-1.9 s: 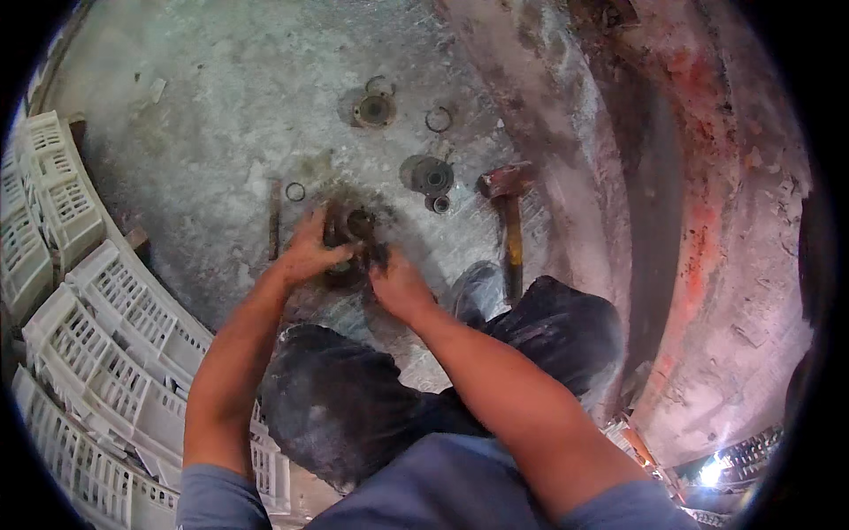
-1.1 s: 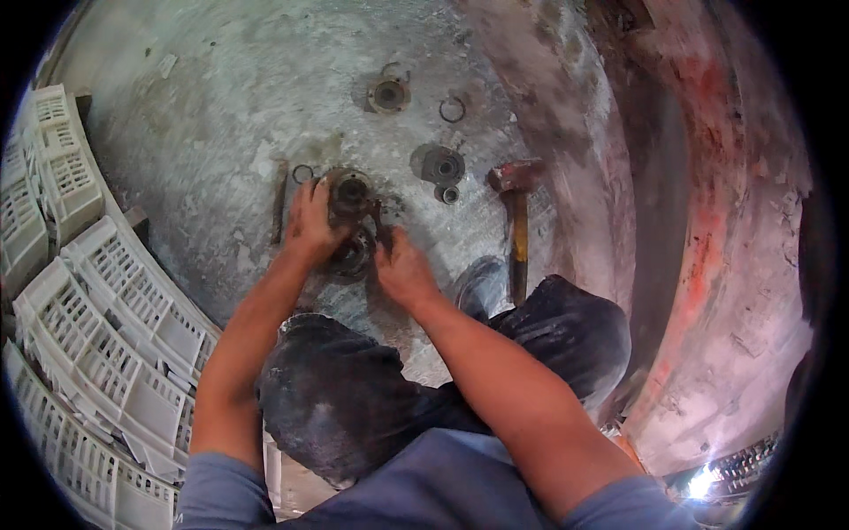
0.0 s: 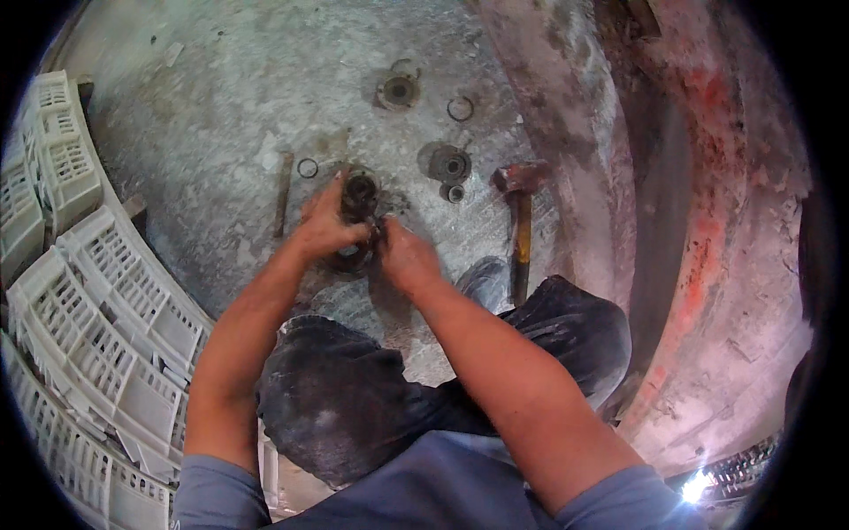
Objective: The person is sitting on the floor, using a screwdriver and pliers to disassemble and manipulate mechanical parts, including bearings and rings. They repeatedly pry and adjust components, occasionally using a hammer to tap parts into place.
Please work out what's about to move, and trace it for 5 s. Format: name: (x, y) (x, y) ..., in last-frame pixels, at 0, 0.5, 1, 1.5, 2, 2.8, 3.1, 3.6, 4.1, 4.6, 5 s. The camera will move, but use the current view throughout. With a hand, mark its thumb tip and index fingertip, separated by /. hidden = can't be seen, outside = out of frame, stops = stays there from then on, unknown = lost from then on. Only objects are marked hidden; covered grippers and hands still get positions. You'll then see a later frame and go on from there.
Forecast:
right hand: (381, 237)/(386, 222) (369, 256)/(375, 241) (370, 254)/(372, 236) (372, 259)/(373, 237) (374, 253)/(375, 237) (386, 243)/(393, 239) (385, 238)/(392, 230) (386, 236)/(393, 229) (381, 239)/(388, 225) (388, 238)/(395, 228) (388, 238)/(394, 230)

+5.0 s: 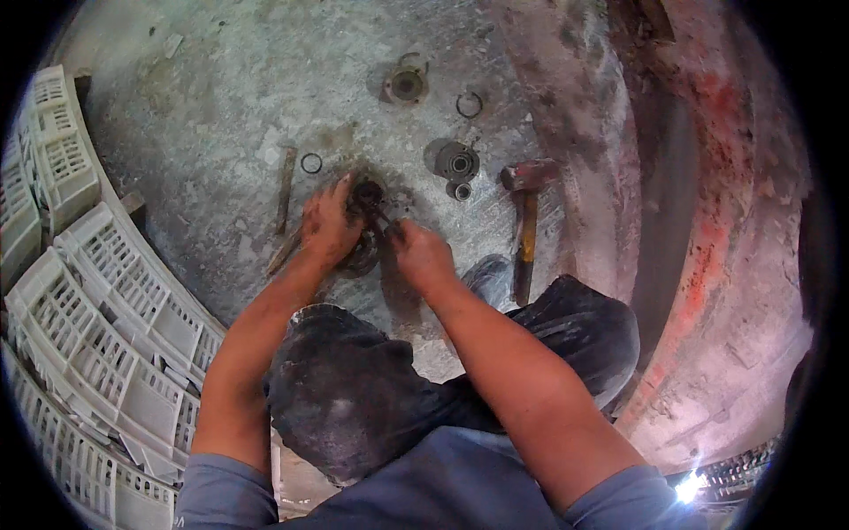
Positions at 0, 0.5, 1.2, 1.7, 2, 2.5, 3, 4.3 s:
dark metal pliers: (390, 225) (386, 235) (379, 238) (377, 237) (377, 238) (378, 239) (376, 242) (377, 235)
left hand: (358, 219)/(349, 175) (359, 218)/(353, 175) (352, 213)/(352, 174) (351, 213)/(349, 176) (350, 213)/(348, 177) (366, 235)/(347, 177) (374, 217)/(346, 178) (351, 228)/(356, 170)
right hand: (391, 235)/(398, 226) (389, 242)/(392, 231) (386, 251)/(387, 237) (380, 249)/(384, 235) (383, 247)/(384, 234) (381, 251)/(384, 238) (381, 257)/(384, 244) (389, 243)/(386, 230)

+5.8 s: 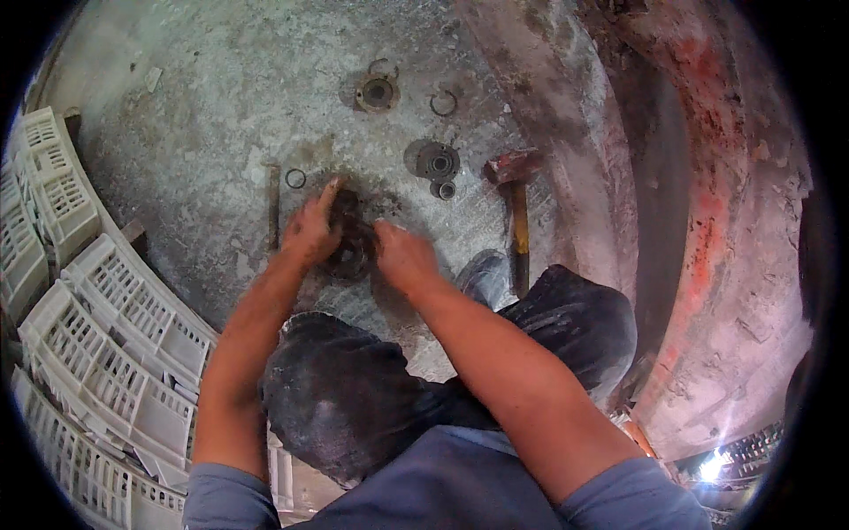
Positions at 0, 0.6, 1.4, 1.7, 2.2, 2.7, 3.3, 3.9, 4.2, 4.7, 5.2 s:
left hand: (336, 223)/(335, 180) (343, 228)/(336, 181) (344, 232)/(337, 185) (345, 228)/(338, 186) (352, 227)/(344, 183) (350, 231)/(341, 186) (351, 232)/(342, 185) (354, 229)/(343, 183) (356, 228)/(345, 182) (351, 229)/(345, 184) (350, 232)/(344, 189)
right hand: (380, 242)/(380, 235) (388, 241)/(383, 233) (382, 246)/(375, 230) (397, 249)/(392, 238) (397, 244)/(391, 236) (394, 245)/(388, 233) (391, 243)/(384, 232) (399, 242)/(395, 234) (398, 240)/(393, 233) (399, 244)/(389, 234) (387, 243)/(386, 229)

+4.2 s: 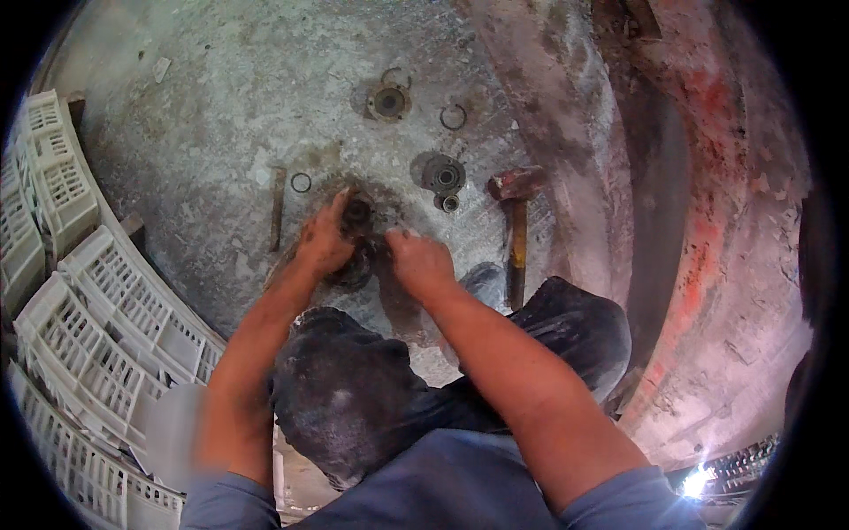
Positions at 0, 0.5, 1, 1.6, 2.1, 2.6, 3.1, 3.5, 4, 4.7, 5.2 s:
dark metal pliers: (379, 241) (382, 245) (380, 241) (391, 219) (387, 216) (384, 221) (387, 222) (387, 220) (386, 226) (385, 231) (389, 222)
right hand: (399, 249)/(396, 242) (400, 253)/(391, 242) (389, 251)/(388, 237) (393, 234)/(401, 214) (387, 228)/(391, 209) (388, 231)/(389, 215) (389, 232)/(388, 215) (390, 231)/(389, 216) (386, 236)/(390, 225) (384, 240)/(387, 223) (388, 234)/(391, 220)

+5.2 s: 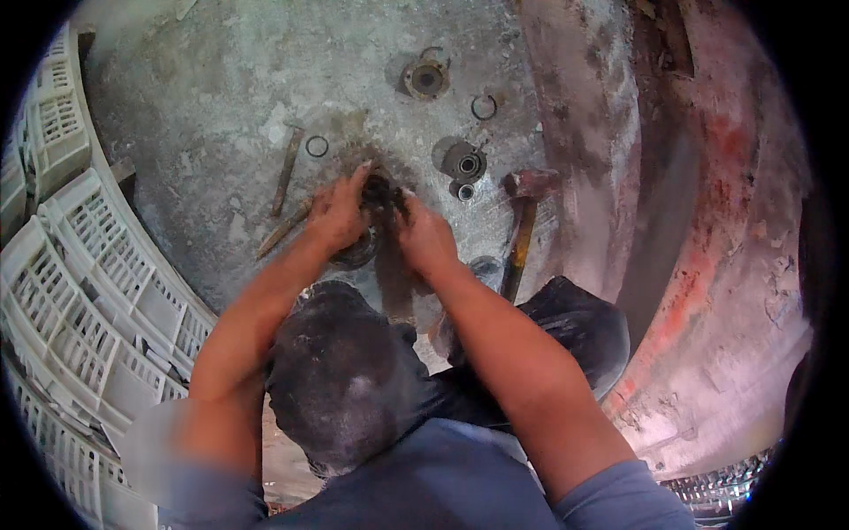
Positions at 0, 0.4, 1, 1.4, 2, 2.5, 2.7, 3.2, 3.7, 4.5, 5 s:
dark round bearing housing with shaft: (375, 191) (377, 190) (379, 192) (380, 192) (382, 192) (379, 193) (384, 194) (379, 187) (354, 164) (358, 168) (362, 168)
dark metal pliers: (399, 201) (396, 202) (396, 206) (393, 209) (397, 210) (397, 212) (395, 213) (399, 200) (412, 192) (378, 199) (383, 195)
left hand: (366, 213)/(365, 165) (367, 209)/(369, 163) (369, 211)/(370, 167) (369, 212)/(371, 169) (370, 212)/(372, 168) (368, 214)/(374, 171) (368, 215)/(378, 174) (368, 206)/(370, 164) (352, 186)/(325, 148) (353, 191)/(352, 140) (362, 191)/(351, 142)
right hand: (397, 215)/(401, 200) (398, 212)/(401, 202) (397, 215)/(400, 202) (397, 221)/(398, 207) (397, 221)/(399, 207) (394, 221)/(396, 206) (390, 220)/(393, 206) (398, 209)/(404, 199) (407, 203)/(415, 197) (390, 219)/(386, 189) (396, 212)/(393, 187)

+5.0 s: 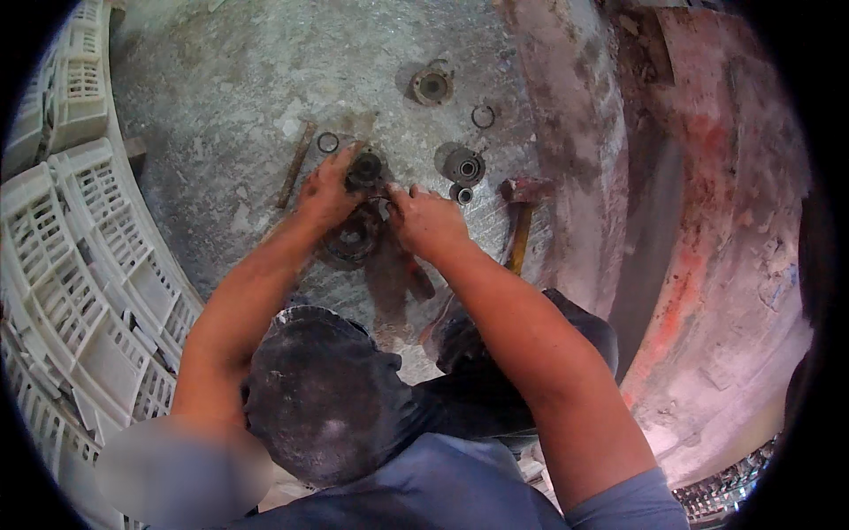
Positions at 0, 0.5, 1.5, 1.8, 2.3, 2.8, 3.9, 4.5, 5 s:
dark metal pliers: (385, 195) (389, 192) (381, 189) (384, 199) (388, 204) (384, 207) (396, 193) (402, 187) (406, 192)
right hand: (397, 211)/(394, 188) (400, 207)/(398, 185) (401, 194)/(397, 183) (402, 206)/(402, 182) (399, 208)/(403, 182) (380, 217)/(392, 197) (393, 198)/(400, 190) (396, 193)/(406, 194) (393, 192)/(406, 200)

